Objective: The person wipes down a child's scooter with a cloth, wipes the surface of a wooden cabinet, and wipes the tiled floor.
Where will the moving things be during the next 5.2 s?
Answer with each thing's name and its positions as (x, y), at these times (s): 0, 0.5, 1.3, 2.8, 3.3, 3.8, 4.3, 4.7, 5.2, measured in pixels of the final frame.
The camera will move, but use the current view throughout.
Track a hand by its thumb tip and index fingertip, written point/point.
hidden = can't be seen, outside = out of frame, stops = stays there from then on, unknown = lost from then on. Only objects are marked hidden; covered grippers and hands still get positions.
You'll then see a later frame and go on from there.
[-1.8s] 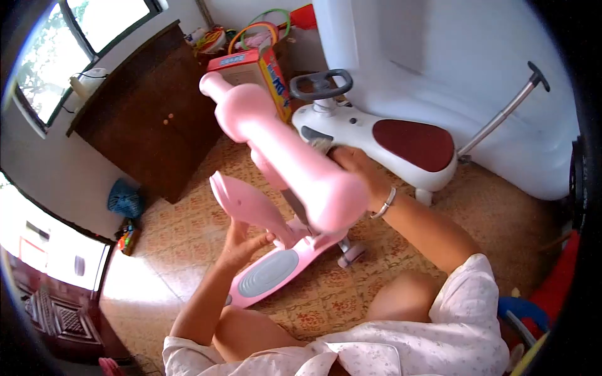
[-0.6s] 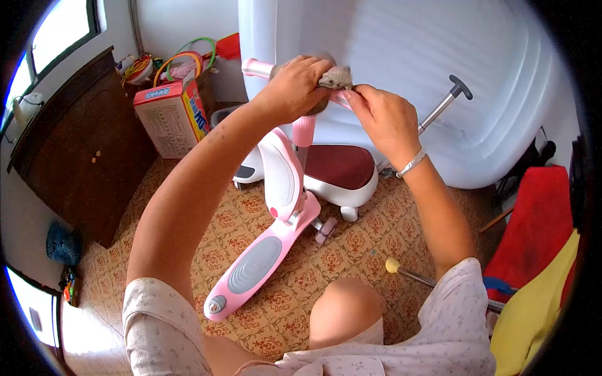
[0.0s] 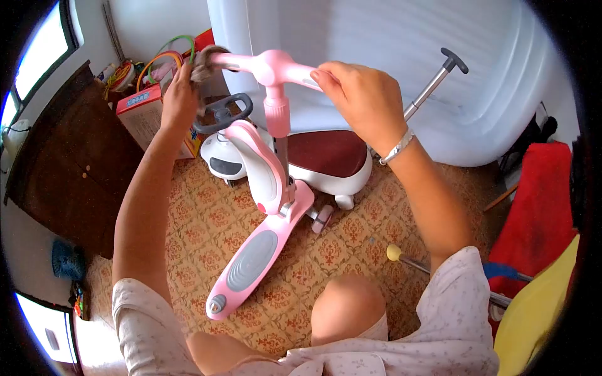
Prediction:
pink child's scooter: (282, 218) (279, 219) (279, 219) (279, 219) (285, 215) (279, 219) (268, 225) (260, 231) (245, 247)
gray-brown cloth: (205, 68) (258, 31) (299, 130) (308, 211) (262, 243) (195, 299) (245, 290) (271, 295) (228, 271)
left hand: (203, 74)/(201, 53) outside (233, 109)/(235, 91) (182, 250)/(179, 245) (221, 317)/(200, 297) (222, 313)/(200, 298) (219, 315)/(201, 299) (217, 317)/(203, 301) (225, 330)/(218, 317)
right hand: (321, 73)/(330, 72) (262, 39)/outside (297, 133)/(292, 96) (318, 205)/(318, 192) (269, 245)/(257, 233) (199, 298)/(193, 296) (255, 292)/(251, 294) (268, 291)/(267, 291) (225, 264)/(225, 257)

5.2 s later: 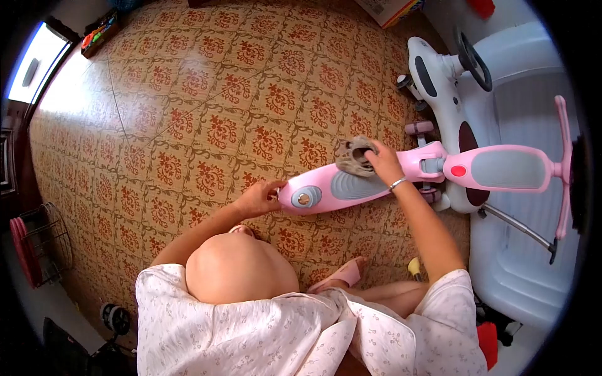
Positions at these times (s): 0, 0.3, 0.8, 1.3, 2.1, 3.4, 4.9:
pink child's scooter: (410, 165) (413, 169) (408, 165) (408, 165) (410, 170) (413, 181) (396, 227)
gray-brown cloth: (356, 156) (352, 176) (292, 150) (138, 128) (292, 191) (242, 141) (302, 167)
left hand: (284, 205)/(284, 180) (294, 222)/(300, 208) (298, 156)/(308, 146) (142, 128)/(142, 125) (276, 202)/(291, 190) (237, 131)/(236, 120) (301, 150)/(301, 141)
right hand: (366, 149)/(367, 141) (360, 161)/(359, 157) (314, 180)/(314, 161) (318, 209)/(319, 183) (319, 265)/(304, 247) (402, 201)/(402, 203) (396, 238)/(377, 230)

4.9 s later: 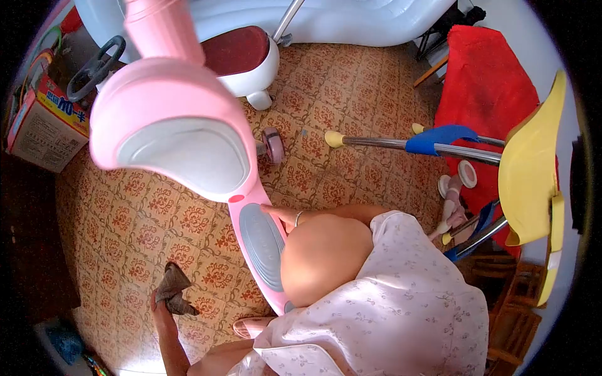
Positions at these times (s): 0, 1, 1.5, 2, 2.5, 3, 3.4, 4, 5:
pink child's scooter: (246, 199) (236, 165) (236, 165) (236, 165) (231, 162) (232, 163) (239, 170) (261, 178) (324, 94)
gray-brown cloth: (175, 290) (179, 290) (176, 283) (204, 312) (205, 322) (275, 309) (281, 308) (282, 323) (258, 233)
tiny blue piece: (304, 133) (279, 150) (269, 158) (191, 268) stops
left hand: (158, 295)/(156, 284) (161, 294)/(160, 287) (161, 287)/(162, 279) (192, 313)/(194, 306) (202, 318)/(202, 309) (271, 291)/(284, 291) (272, 293)/(282, 293) (282, 311)/(288, 311) (253, 209)/(263, 220)
right hand: (258, 203)/(253, 212) (305, 133)/(305, 131) (269, 155)/(263, 158) (213, 205)/(208, 199) (256, 114)/(253, 100) (244, 95)/(238, 95) (231, 101)/(226, 99) (274, 117)/(256, 111) (365, 37)/(362, 34)

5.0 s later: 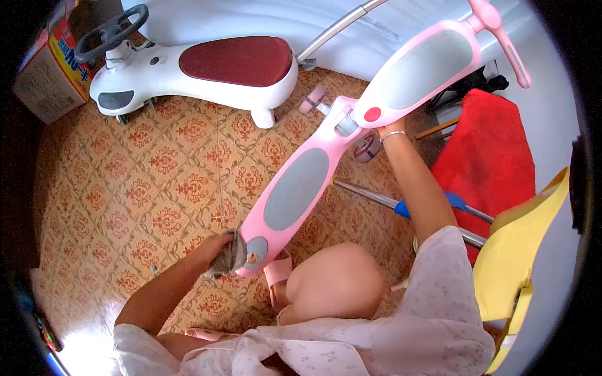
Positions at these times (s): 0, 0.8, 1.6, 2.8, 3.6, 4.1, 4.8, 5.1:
gray-brown cloth: (229, 256) (220, 218) (191, 284) (112, 319) (105, 356) (141, 264) (149, 265) (129, 245)
left hand: (229, 232)/(237, 243) (215, 198)/(203, 196) (196, 306)/(196, 287) (120, 327)/(112, 323) (99, 355)/(100, 352) (153, 298)/(140, 283) (164, 295)/(148, 275) (149, 288)/(135, 272)
right hand: (390, 88)/(388, 83) (383, 99)/(382, 98) (175, 228)/(176, 226) (171, 290)/(172, 286) (167, 295)/(168, 292) (143, 245)/(139, 235) (151, 278)/(141, 265) (149, 260)/(142, 245)

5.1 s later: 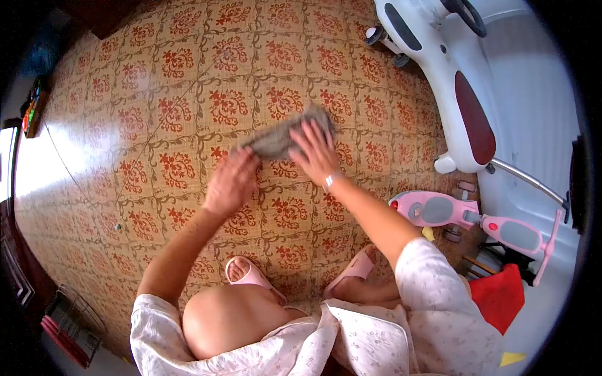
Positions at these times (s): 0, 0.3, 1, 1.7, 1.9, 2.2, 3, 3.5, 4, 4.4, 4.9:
gray-brown cloth: (285, 136) (233, 111) (306, 61) (401, 140) (426, 149) (416, 146) (350, 65) (234, 72) (354, 93) (166, 96) (384, 78)
left hand: (263, 196)/(265, 167) (183, 119)/(174, 99) (181, 117)/(167, 100) unknown
right hand: (293, 172)/(293, 149) (235, 121)/(247, 103) (309, 70)/(322, 58) (412, 145)/(417, 139) (428, 147)/(436, 147) (404, 133)/(415, 141) (353, 78)/(351, 72) (219, 79)/(216, 67) (333, 91)/(341, 80) (170, 84)/(176, 90) (376, 57)/(372, 56)

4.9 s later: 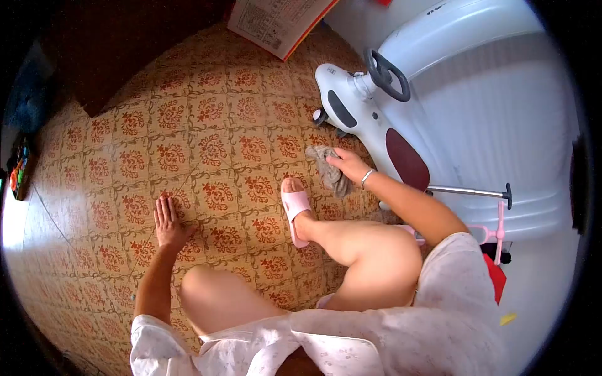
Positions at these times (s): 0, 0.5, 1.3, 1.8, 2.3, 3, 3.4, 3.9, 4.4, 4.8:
gray-brown cloth: (329, 169) (302, 115) (253, 82) (200, 98) (178, 175) (165, 185) (152, 155) (177, 138) (159, 80) (110, 136)
left hand: (193, 223)/(167, 195) (193, 224)/(169, 191) (192, 222)/(169, 187) (178, 206)/(165, 189) (191, 175)/(175, 170) (181, 183)/(174, 171) (159, 142)/(151, 140) (159, 192)/(144, 183) (161, 189)/(141, 189) (162, 189)/(141, 190)
right hand: (323, 157)/(320, 152) (304, 105)/(309, 103) (246, 84)/(247, 77) (218, 96)/(210, 89) (186, 164)/(178, 169) (214, 137)/(207, 136) (199, 123)/(192, 118) (182, 155)/(167, 144) (151, 91)/(158, 88) (112, 125)/(107, 122)

